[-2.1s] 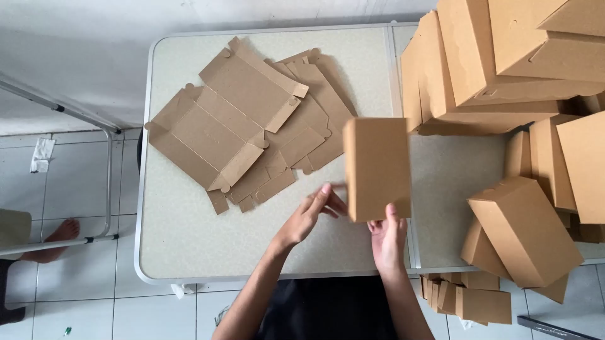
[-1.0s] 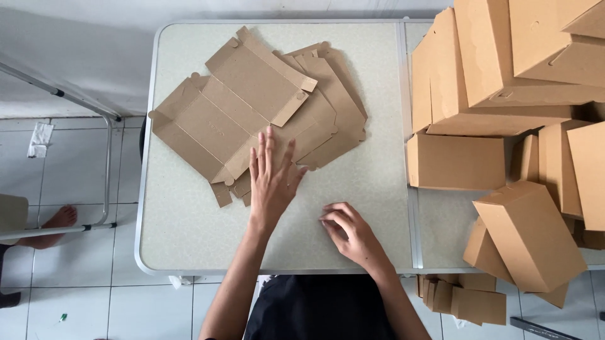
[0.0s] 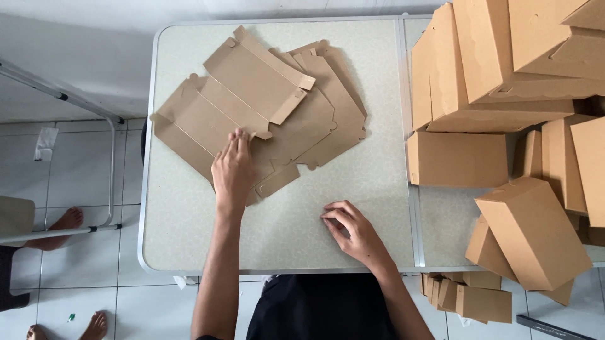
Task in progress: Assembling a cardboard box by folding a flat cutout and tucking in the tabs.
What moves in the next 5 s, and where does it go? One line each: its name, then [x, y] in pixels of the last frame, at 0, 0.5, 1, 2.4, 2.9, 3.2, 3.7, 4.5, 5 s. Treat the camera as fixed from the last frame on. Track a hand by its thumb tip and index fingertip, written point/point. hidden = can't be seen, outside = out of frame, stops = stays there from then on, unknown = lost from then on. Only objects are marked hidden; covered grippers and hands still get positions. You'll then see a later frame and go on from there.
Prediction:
foldable cardboard box cutout: [233, 110] [317, 156] [329, 158] [331, 156] [331, 153] [332, 155] [332, 150] [333, 143] [313, 150]
left hand: [248, 145]/[247, 133] [349, 214]/[347, 195] [307, 194]/[291, 165] [324, 200]/[308, 172] [322, 197]/[317, 180] [321, 233]/[313, 193] [305, 207]/[297, 205] [344, 209]/[339, 179] [321, 214]/[320, 209]
right hand: [326, 222]/[322, 220] [363, 198]/[355, 175] [352, 189]/[363, 163] [329, 201]/[334, 170] [330, 202]/[332, 175] [338, 238]/[333, 204] [346, 207]/[346, 198] [340, 187]/[350, 156] [363, 201]/[363, 187]

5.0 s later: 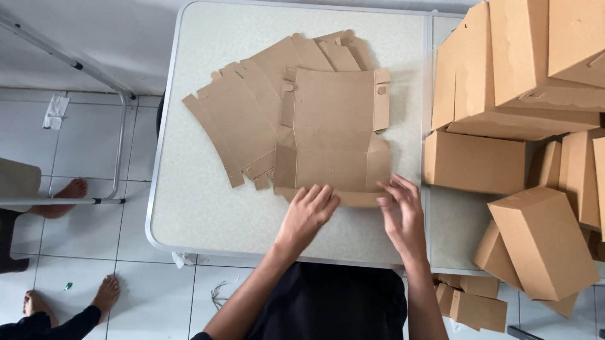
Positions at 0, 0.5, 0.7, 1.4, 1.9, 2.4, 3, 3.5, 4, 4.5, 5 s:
left hand: [332, 206]/[332, 201] [356, 210]/[352, 173] [349, 215]/[350, 177] [316, 154]/[279, 118] [303, 157]/[278, 126] [311, 167]/[306, 149] [298, 146]/[268, 109] [328, 139]/[319, 123] [296, 105]/[280, 74] [298, 106]/[308, 87] [308, 105]/[308, 68]
right hand: [377, 198]/[378, 183] [354, 198]/[369, 169] [340, 205]/[349, 175] [377, 164]/[395, 135] [377, 165]/[392, 128] [377, 166]/[369, 136] [371, 125]/[394, 108] [354, 136]/[365, 115] [370, 92]/[397, 63] [368, 103]/[359, 82] [366, 84]/[380, 57]

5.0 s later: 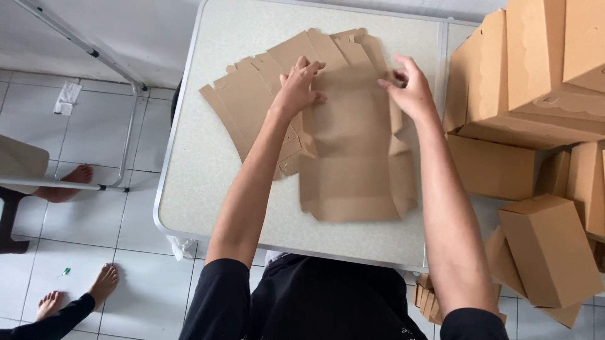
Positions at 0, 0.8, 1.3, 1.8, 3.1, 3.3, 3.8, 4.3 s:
foldable cardboard box cutout: [352, 144] [345, 170] [342, 174] [342, 182] [344, 168] [350, 166] [344, 170] [340, 172]
left hand: [320, 101]/[323, 65] [311, 116]/[322, 117] [320, 165]/[326, 138] [318, 260]/[331, 211] [311, 171]/[263, 140] [307, 183]/[297, 163] [311, 185]/[304, 153] [264, 176]/[284, 145]
right hand: [379, 84]/[395, 58] [404, 132]/[387, 123] [364, 193]/[358, 172] [349, 277]/[342, 224] [389, 182]/[398, 183] [382, 190]/[397, 172] [387, 188]/[385, 154] [426, 186]/[399, 153]

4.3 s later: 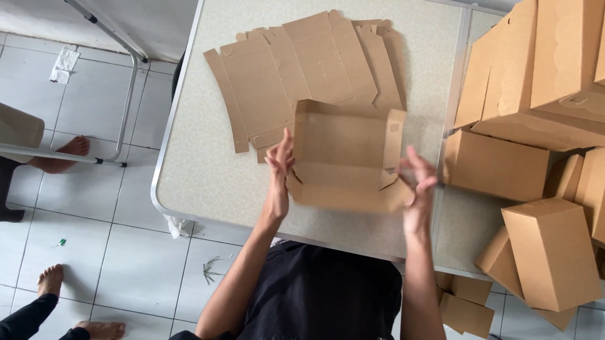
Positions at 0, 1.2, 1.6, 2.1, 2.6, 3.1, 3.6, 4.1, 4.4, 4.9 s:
foldable cardboard box cutout: [346, 159] [345, 174] [344, 174] [348, 175] [321, 134] [333, 136] [334, 121] [339, 119] stops
left hand: [266, 157]/[289, 126] [305, 106]/[303, 102] [318, 114]/[307, 107] [317, 116]/[313, 102] [247, 92]/[237, 90] [381, 220]/[367, 189] [337, 191]/[353, 187] [374, 210]/[377, 186] [367, 189]/[366, 190] [376, 190]/[375, 191]
right hand: [437, 178]/[410, 143] [388, 121]/[397, 117] [377, 125]/[387, 128] [382, 128]/[400, 107] [365, 215]/[377, 167] [403, 176]/[404, 156] [384, 179]/[389, 161] [379, 183]/[392, 165] [384, 181]/[397, 160] [387, 180]/[397, 162]

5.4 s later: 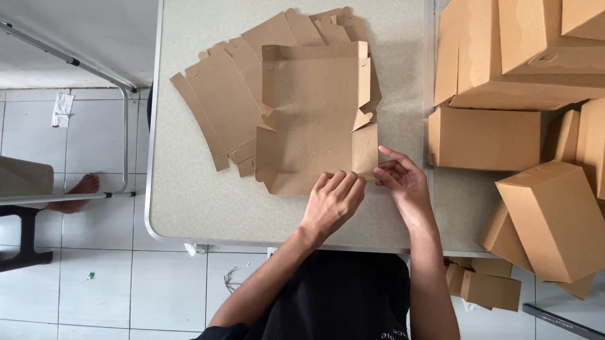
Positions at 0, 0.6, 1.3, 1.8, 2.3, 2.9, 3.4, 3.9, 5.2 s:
foldable cardboard box cutout: [315, 121] [315, 120] [314, 118] [314, 117] [315, 117] [322, 118] [317, 118] [330, 122] [330, 119]
left hand: [359, 183]/[357, 187] [358, 180]/[356, 176] [361, 186]/[357, 168] [351, 180]/[366, 168] [342, 175]/[347, 177] [346, 181]/[351, 180] [349, 176]/[341, 173] [348, 193]/[349, 168] [307, 193]/[300, 175]
right hand: [376, 172]/[381, 148] [371, 176]/[381, 148] [373, 172]/[375, 164] [369, 175]/[372, 165] [373, 174]/[375, 163] [378, 174]/[379, 165] [370, 178]/[367, 175] [382, 173]/[381, 164] [359, 191]/[371, 168]

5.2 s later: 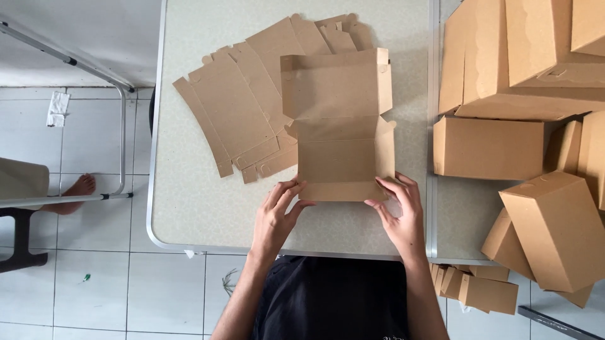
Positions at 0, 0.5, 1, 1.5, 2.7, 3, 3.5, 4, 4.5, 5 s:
foldable cardboard box cutout: [337, 128] [345, 126] [349, 125] [354, 127] [349, 125] [348, 120] [351, 119] [328, 144] [328, 142] [336, 151]
left hand: [313, 201]/[306, 183] [316, 188]/[313, 179] [316, 189]/[315, 184] [303, 180]/[304, 171] [378, 221]/[371, 194] [374, 186]/[368, 187] [371, 189]/[377, 174] [388, 199]/[393, 190] [376, 190]/[392, 178] [404, 160]/[399, 153]
right hand: [365, 200]/[378, 178] [381, 192]/[400, 168] [395, 188]/[410, 169] [375, 210]/[411, 166] [393, 181]/[393, 176] [390, 188]/[389, 183] [382, 187]/[382, 177] [386, 186]/[392, 164] [397, 186]/[408, 174] [416, 179]/[433, 171]

